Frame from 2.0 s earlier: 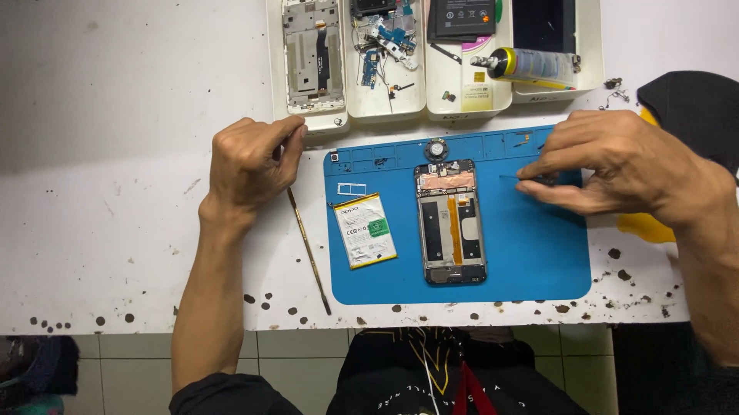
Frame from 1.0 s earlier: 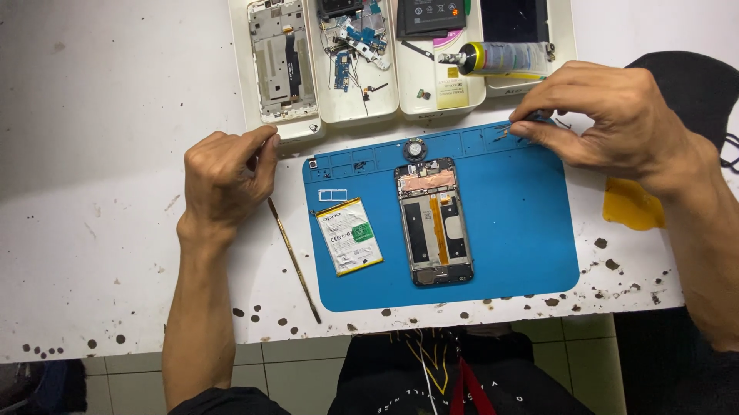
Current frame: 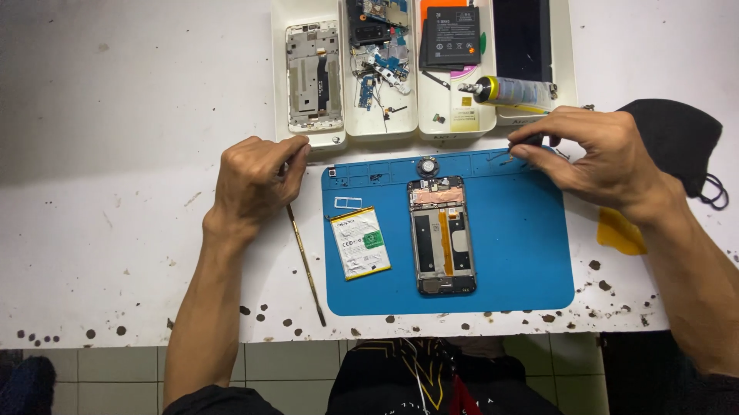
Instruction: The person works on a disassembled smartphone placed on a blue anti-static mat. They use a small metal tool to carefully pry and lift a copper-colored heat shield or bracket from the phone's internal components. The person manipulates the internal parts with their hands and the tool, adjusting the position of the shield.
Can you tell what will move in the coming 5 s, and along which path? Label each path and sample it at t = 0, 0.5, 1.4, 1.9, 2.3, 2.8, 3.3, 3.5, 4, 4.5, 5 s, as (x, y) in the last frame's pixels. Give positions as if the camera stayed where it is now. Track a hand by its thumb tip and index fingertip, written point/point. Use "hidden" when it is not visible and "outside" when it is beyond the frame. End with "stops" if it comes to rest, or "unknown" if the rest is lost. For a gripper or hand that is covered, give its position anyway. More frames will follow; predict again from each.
small black-handled precision screwdriver: (514, 149) (502, 159) (471, 172) (474, 172) (467, 178) (464, 180) (463, 180) (463, 180) (462, 182) (455, 193) (458, 186)
left hand: (301, 144)/(301, 149) (362, 181)/(361, 172) (412, 216)/(421, 205) stops
right hand: (516, 156)/(515, 138) (504, 151)/(504, 148) (469, 171)/(469, 156) (476, 164)/(478, 155) (469, 170)/(471, 161) (466, 169)/(468, 160) (463, 169)/(467, 161) (462, 170)/(466, 161) (463, 169)/(467, 161) (461, 188)/(461, 179) (469, 181)/(460, 157)

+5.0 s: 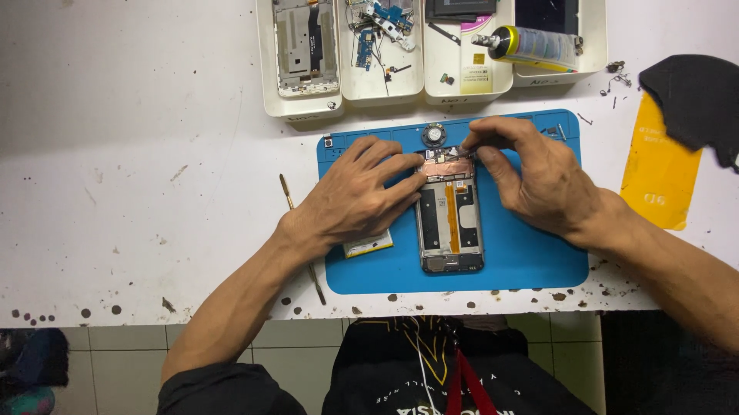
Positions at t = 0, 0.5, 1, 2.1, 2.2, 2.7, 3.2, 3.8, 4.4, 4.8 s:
small black-handled precision screwdriver: (470, 154) (465, 162) (458, 168) (451, 166) (451, 166) (450, 167) hidden hidden hidden hidden
right hand: (482, 149)/(473, 122) (478, 162)/(468, 135) (471, 172)/(458, 153) (463, 169)/(459, 143) (463, 169)/(458, 143) (461, 170)/(455, 145) (457, 181)/(436, 168) (452, 181)/(425, 167) (458, 179)/(431, 166) (458, 182)/(442, 175)

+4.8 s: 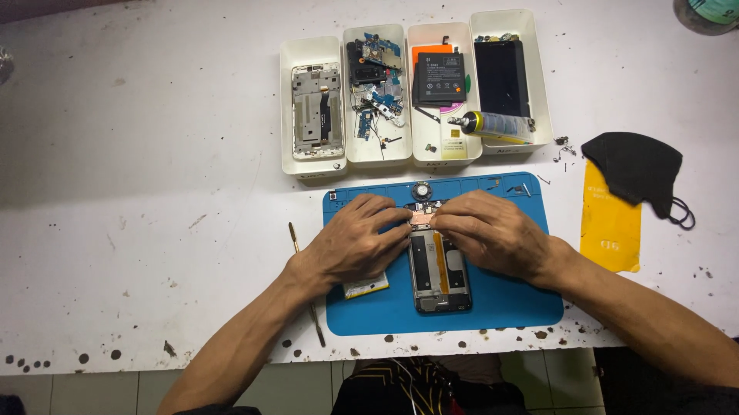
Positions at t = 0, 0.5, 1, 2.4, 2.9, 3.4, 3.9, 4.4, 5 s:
left hand: (410, 238)/(413, 229) (407, 238)/(412, 229) (395, 224)/(402, 219) (394, 234)/(421, 229) stops

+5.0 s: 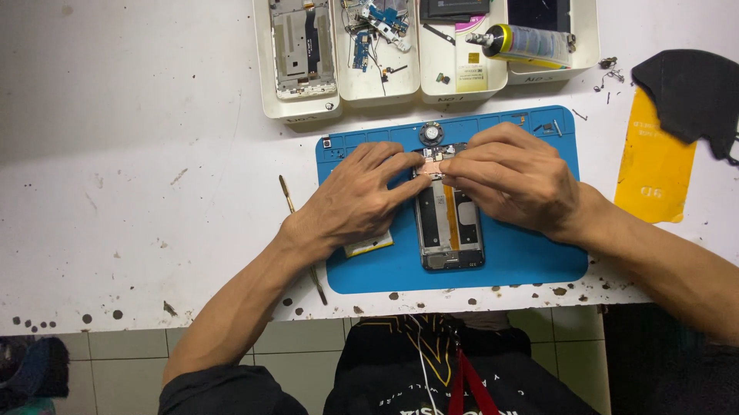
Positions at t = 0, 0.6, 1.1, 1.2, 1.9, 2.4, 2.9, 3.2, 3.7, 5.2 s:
right hand: (450, 176)/(441, 169) (451, 179)/(433, 179) (450, 175)/(441, 172) (449, 175)/(441, 172) (448, 181)/(433, 175) (449, 182)/(423, 176) (455, 176)/(438, 159) (456, 180)/(436, 160) (454, 181)/(445, 160) (514, 179)/(498, 133)

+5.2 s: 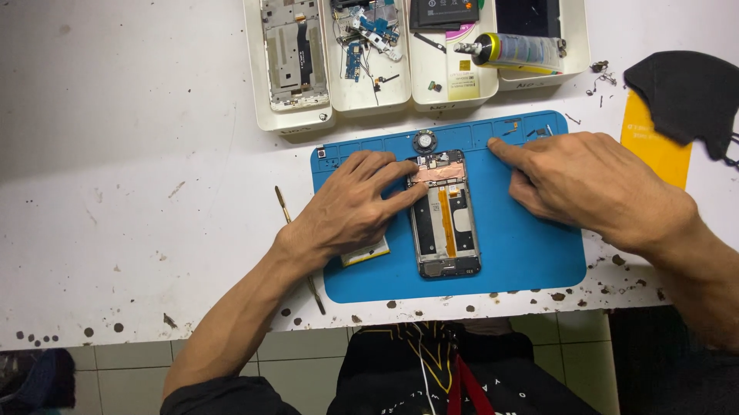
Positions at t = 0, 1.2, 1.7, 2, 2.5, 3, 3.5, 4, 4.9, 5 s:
left hand: (402, 203)/(424, 185) (422, 202)/(416, 153) stops
right hand: (509, 184)/(492, 138) (464, 160)/(459, 139) (457, 153)/(450, 148) (467, 149)/(454, 145) (466, 147)/(455, 142) (478, 149)/(465, 130) (476, 150)/(462, 132) (478, 145)/(468, 127) (482, 147)/(477, 127) (481, 145)/(476, 126)

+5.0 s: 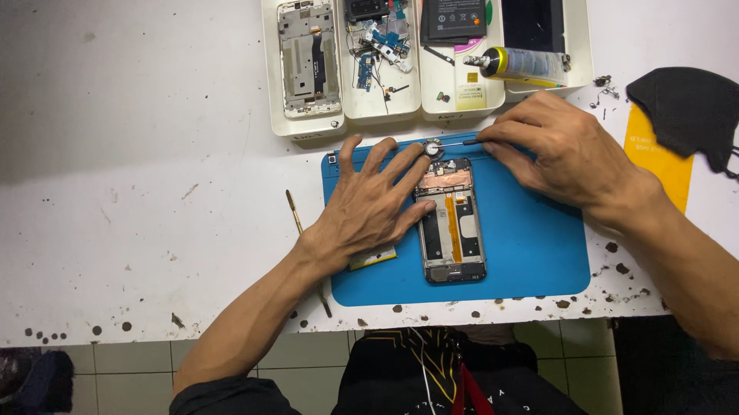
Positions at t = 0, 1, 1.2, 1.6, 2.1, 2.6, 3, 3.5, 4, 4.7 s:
small black-handled precision screwdriver: (469, 142) (497, 162) (490, 166) (516, 168) (475, 158) (390, 154) (387, 155) (415, 147) (486, 164) (489, 170)
left hand: (433, 204)/(424, 161) (326, 137)/(321, 112) (243, 113)/(244, 101) (215, 117)/(210, 126) (237, 127)/(222, 130) (231, 122)/(222, 132) (232, 122)/(224, 131) (231, 123)/(224, 132) (233, 124)/(224, 131) (218, 123)/(224, 107)
right hand: (487, 153)/(482, 134) (504, 174)/(493, 152) (499, 183)/(482, 161) (520, 185)/(507, 167) (481, 169)/(477, 151) (394, 160)/(394, 147) (389, 161)/(392, 146) (423, 148)/(420, 138) (496, 163)/(486, 159) (498, 170)/(488, 162)

